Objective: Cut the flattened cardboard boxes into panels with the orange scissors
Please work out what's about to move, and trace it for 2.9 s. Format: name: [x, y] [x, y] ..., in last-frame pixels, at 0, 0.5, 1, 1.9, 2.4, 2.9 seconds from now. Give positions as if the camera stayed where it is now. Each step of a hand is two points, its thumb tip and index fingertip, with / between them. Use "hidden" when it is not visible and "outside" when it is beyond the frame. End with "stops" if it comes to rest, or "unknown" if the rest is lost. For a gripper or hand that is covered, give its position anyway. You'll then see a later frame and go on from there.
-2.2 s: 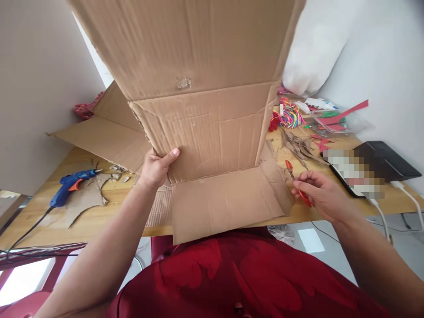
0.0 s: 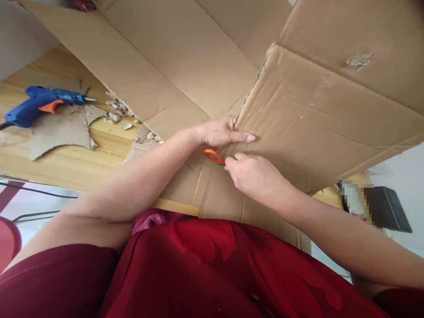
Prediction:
three-panel brown cardboard sheet: [325, 110] [319, 108] [315, 105] [309, 110] stops
left hand: [257, 143]/[256, 143] [251, 149]/[253, 144] [252, 149]/[253, 144] [247, 153]/[248, 145] unknown
right hand: [230, 167]/[233, 170] [227, 163]/[233, 166] [230, 163]/[235, 167] [240, 164]/[233, 165] stops

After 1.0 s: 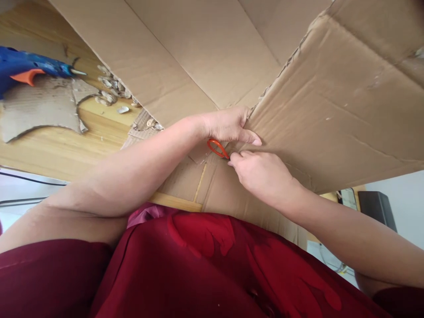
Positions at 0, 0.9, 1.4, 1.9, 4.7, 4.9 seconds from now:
three-panel brown cardboard sheet: [351, 106] [338, 111] [337, 111] [336, 112] [329, 115] [330, 117]
orange-handled scissors: [224, 154] [223, 155] [225, 156] [231, 158] stops
right hand: [236, 162]/[240, 166] [246, 164]/[238, 164] [245, 163]/[240, 164] [246, 165]/[245, 166] stops

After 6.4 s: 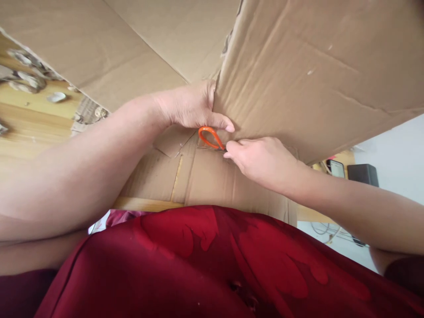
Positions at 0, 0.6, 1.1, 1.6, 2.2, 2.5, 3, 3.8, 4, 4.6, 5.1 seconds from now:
three-panel brown cardboard sheet: [311, 71] [307, 73] [304, 72] [285, 77] [268, 99] [263, 109] [262, 119] [258, 112] stops
orange-handled scissors: [218, 143] [219, 146] [226, 147] [238, 149] [240, 154] [240, 158] [215, 156] [212, 156] [213, 156] [217, 156] [223, 156]
left hand: [237, 130]/[240, 114] [238, 129]/[236, 122] [238, 129]/[237, 117] [230, 117]/[220, 104] [234, 223]/[242, 186] [220, 231]/[239, 196] [223, 225]/[228, 195] [210, 216]/[219, 182] stops
right hand: [230, 154]/[235, 154] [236, 155]/[237, 156] [238, 156]/[242, 157] [245, 157]/[252, 162] [239, 160]/[252, 168] [238, 161]/[249, 171] [223, 163]/[228, 164] [229, 164]/[229, 168] [231, 163]/[231, 167] [232, 162]/[234, 164] [235, 164]/[238, 165]

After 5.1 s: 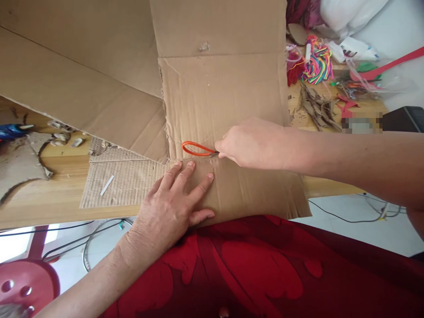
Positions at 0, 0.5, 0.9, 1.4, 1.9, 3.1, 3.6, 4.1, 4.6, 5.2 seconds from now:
three-panel brown cardboard sheet: [223, 97] [225, 98] [226, 99] [233, 99] stops
orange-handled scissors: [209, 151] [219, 150] [228, 150] [231, 151] [240, 150] [272, 150] [287, 148] [276, 148] [274, 150] [289, 151]
left hand: [208, 210]/[210, 178] [207, 208]/[210, 177] [217, 201]/[211, 174] [230, 199]/[228, 168] [228, 199]/[228, 169] [223, 198]/[231, 169] [219, 197]/[227, 168] [239, 199]/[233, 163] [236, 197]/[232, 163] [235, 197]/[232, 164]
right hand: [221, 155]/[228, 156] [233, 155]/[240, 155] [243, 154]/[247, 155] [246, 155]/[250, 155] [256, 155]/[260, 155] [288, 156]/[295, 156] [305, 156]/[308, 155] [293, 154]/[298, 153] [292, 155]/[297, 155] [306, 157]/[310, 157]

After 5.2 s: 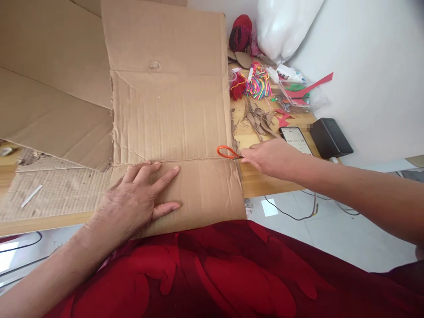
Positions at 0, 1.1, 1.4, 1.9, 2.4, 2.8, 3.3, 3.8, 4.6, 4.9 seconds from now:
three-panel brown cardboard sheet: [170, 110] [161, 111] [94, 43] hidden hidden outside hidden hidden hidden hidden
orange-handled scissors: [236, 155] [256, 167] [248, 153] [237, 159] [237, 159] [237, 159] hidden hidden hidden hidden
left hand: [176, 200]/[175, 169] [226, 143]/[227, 139] [229, 117]/[215, 106] outside unknown
right hand: [245, 161]/[250, 160] [251, 166]/[253, 178] [239, 167]/[240, 173] [248, 113]/[219, 110] [180, 78]/[157, 85] [199, 71]/[182, 86] unknown

